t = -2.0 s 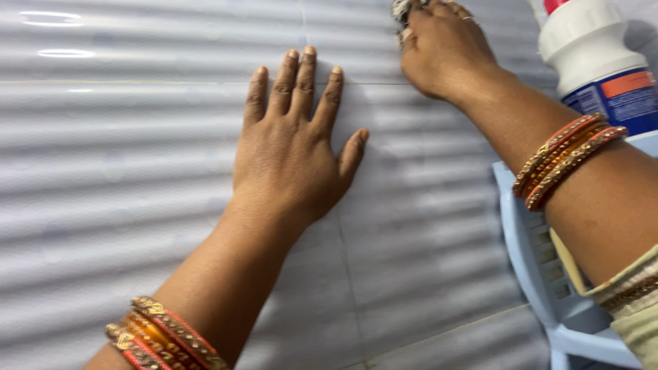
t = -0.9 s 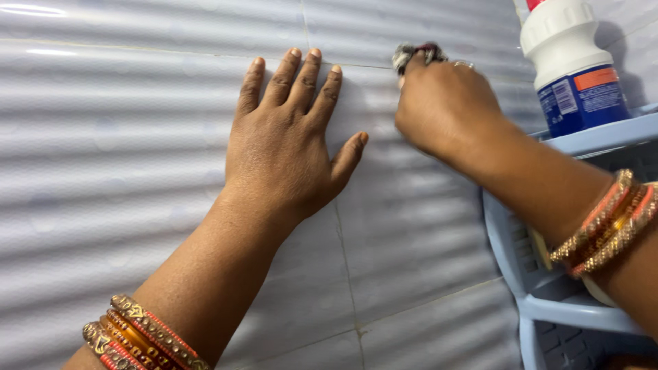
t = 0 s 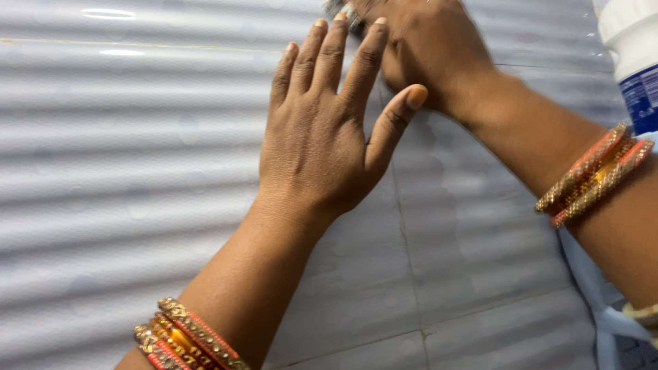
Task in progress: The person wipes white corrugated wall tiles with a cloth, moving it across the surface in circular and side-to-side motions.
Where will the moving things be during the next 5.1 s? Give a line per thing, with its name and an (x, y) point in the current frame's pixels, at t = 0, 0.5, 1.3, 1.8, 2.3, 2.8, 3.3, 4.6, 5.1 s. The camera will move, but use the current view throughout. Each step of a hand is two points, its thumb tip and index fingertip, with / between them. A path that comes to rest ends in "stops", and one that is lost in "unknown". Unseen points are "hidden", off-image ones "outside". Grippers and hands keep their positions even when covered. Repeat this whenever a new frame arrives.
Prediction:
black, white and pink patterned cloth: (347, 14) (342, 29) (310, 26) (234, 115) (34, 119) (20, 134) outside (195, 79) (298, 57)
left hand: (417, 98)/(376, 19) (415, 95)/(367, 7) (383, 158)/(312, 63) (279, 259)/(242, 139) (58, 247)/(1, 147) outside outside outside (180, 219)/(133, 107)
right hand: (371, 17)/(369, 18) (336, 71)/(338, 37) (336, 46)/(313, 3) (288, 174)/(249, 140) (72, 148)/(21, 117) (69, 176)/(24, 140) outside (211, 134)/(211, 83) (310, 98)/(316, 54)

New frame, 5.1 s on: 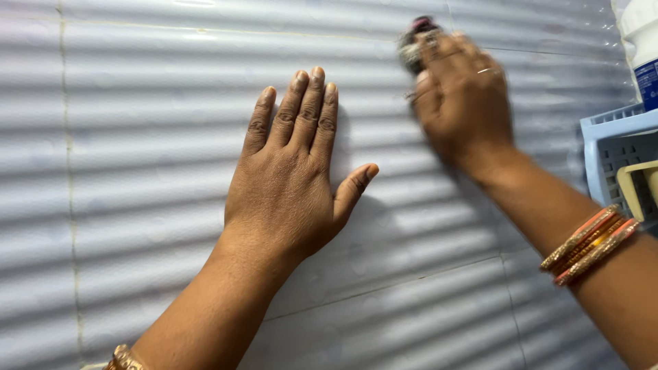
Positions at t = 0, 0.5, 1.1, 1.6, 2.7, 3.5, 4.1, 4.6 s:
black, white and pink patterned cloth: (417, 45) (483, 85) (507, 99) (532, 130) (553, 218) (534, 359) (526, 342) (591, 339)
left hand: (372, 166)/(325, 85) (366, 171)/(325, 92) (413, 193)/(403, 127) (411, 195)/(401, 129) (462, 267)/(444, 203) (471, 318)/(450, 252) (476, 351)/(447, 289) outside/(450, 346)
right hand: (428, 79)/(428, 43) (485, 109)/(500, 74) (505, 111)/(515, 89) (528, 147)/(540, 125) (549, 239)/(563, 208) outside/(543, 346) outside/(538, 340) (593, 369)/(590, 330)

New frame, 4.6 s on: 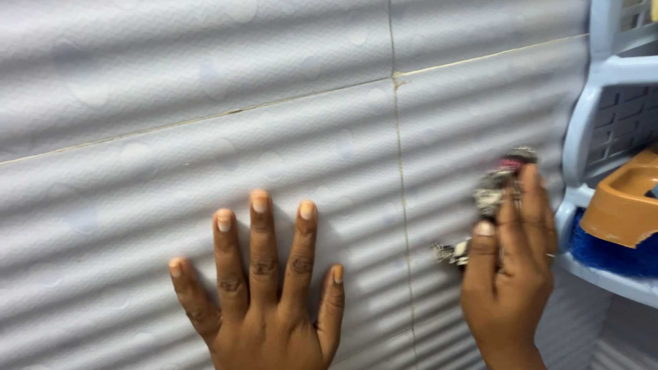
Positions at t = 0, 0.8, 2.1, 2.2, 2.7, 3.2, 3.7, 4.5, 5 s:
black, white and pink patterned cloth: (496, 193) (471, 219) (490, 302) (467, 313) (359, 321) (402, 324) (238, 350) (232, 352) (314, 305)
left hand: (336, 267)/(304, 204) (336, 287)/(307, 237) (316, 323)/(286, 273) (314, 329)/(285, 279) (300, 337)/(293, 292) (191, 356)/(148, 305) outside/(166, 321) outside/(89, 354) outside
right hand: (483, 225)/(500, 182) (460, 254)/(480, 203) (476, 310)/(486, 291) (457, 325)/(478, 293) (354, 368)/(361, 318) (389, 327)/(419, 291) outside/(232, 357) outside/(224, 356) (312, 336)/(314, 286)

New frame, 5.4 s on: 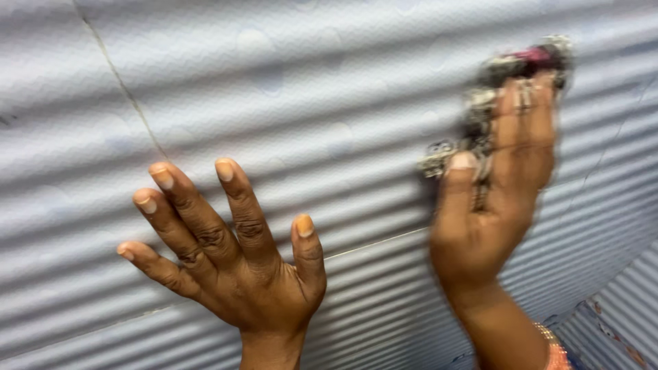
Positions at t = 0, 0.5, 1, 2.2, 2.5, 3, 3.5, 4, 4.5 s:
black, white and pink patterned cloth: (491, 108) (430, 159) (532, 188) (460, 189) (561, 147) outside outside (654, 163) (651, 170)
left hand: (298, 217)/(225, 169) (300, 248)/(251, 187) (305, 242)/(250, 190) (400, 239)/(369, 190) (534, 205)/(531, 154) (524, 182)/(518, 139) (589, 172)/(627, 125) (606, 186)/(613, 144) (563, 206)/(591, 173)
right hand: (465, 159)/(499, 101) (431, 209)/(430, 163) (505, 210)/(550, 174) (453, 239)/(469, 192) (553, 189)/(558, 147) outside outside (620, 201)/(647, 164) (633, 195)/outside

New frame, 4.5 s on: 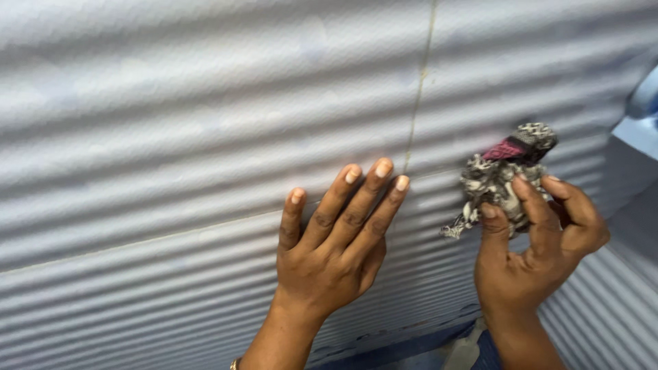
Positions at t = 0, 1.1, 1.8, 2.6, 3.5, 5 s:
black, white and pink patterned cloth: (504, 177) (385, 223) (148, 282) (150, 255) (65, 281) outside
left hand: (371, 216)/(404, 178) (374, 258)/(389, 231) (164, 303)/(134, 290) (144, 294)/(120, 270) (77, 315)/(34, 295) outside
right hand: (480, 206)/(518, 183) (400, 251)/(399, 242) (188, 308)/(140, 304) (194, 292)/(165, 285) (105, 310)/(71, 313) outside

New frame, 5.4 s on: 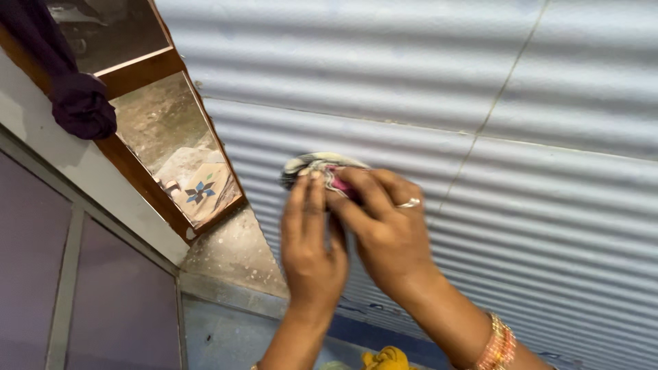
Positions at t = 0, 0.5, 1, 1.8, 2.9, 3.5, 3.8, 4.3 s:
black, white and pink patterned cloth: (325, 173) (619, 168) (515, 186) (261, 171) (374, 196) (616, 247) outside (584, 248)
left hand: (336, 207)/(319, 173) (615, 228)/(640, 186) (498, 231)/(513, 190) (253, 214)/(223, 176) (342, 235)/(348, 205) (434, 225)/(420, 169) (436, 225)/(417, 170) (490, 239)/(539, 199)
right hand: (346, 208)/(332, 186) (607, 232)/(624, 203) (489, 241)/(500, 204) (247, 209)/(230, 179) (334, 235)/(340, 214) (556, 257)/(618, 233) (645, 264)/outside (538, 266)/(557, 234)

